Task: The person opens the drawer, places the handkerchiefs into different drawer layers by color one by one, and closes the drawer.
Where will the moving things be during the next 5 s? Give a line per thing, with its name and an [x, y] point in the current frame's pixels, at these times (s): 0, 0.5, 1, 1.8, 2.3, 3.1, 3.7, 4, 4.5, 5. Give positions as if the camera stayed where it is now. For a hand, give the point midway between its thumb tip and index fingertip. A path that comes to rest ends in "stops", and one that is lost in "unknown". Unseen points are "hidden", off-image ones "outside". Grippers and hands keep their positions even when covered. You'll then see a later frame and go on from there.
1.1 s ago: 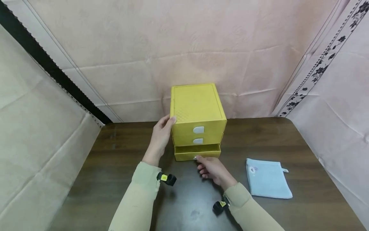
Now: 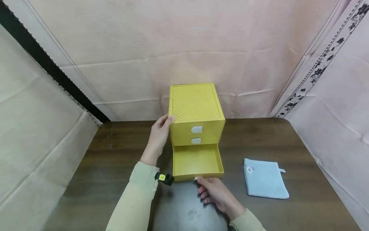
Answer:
folded light blue handkerchief: [265, 179] [265, 179] [265, 179] [265, 179] [263, 179] [263, 178] [261, 177] [260, 176] [262, 175] [251, 161]
right hand: [196, 181] [207, 181] [242, 169] [273, 170] [273, 173] [268, 174] [266, 171] [265, 170] [263, 168] [252, 154]

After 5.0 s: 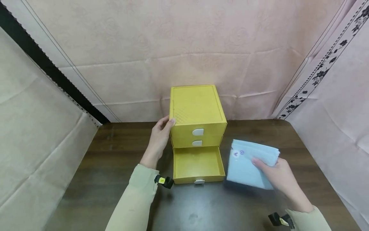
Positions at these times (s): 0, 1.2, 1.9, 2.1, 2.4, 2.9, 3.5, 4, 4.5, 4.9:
folded light blue handkerchief: [252, 164] [198, 159] [193, 162] stops
right hand: [253, 157] [198, 152] [194, 155] [196, 158] [196, 153] [198, 154] [197, 158] [204, 152] [209, 157] [204, 167]

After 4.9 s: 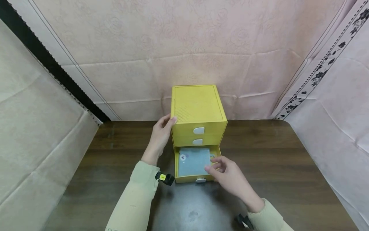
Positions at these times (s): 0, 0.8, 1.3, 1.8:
right hand: [206, 165] [200, 185] [199, 182] unknown

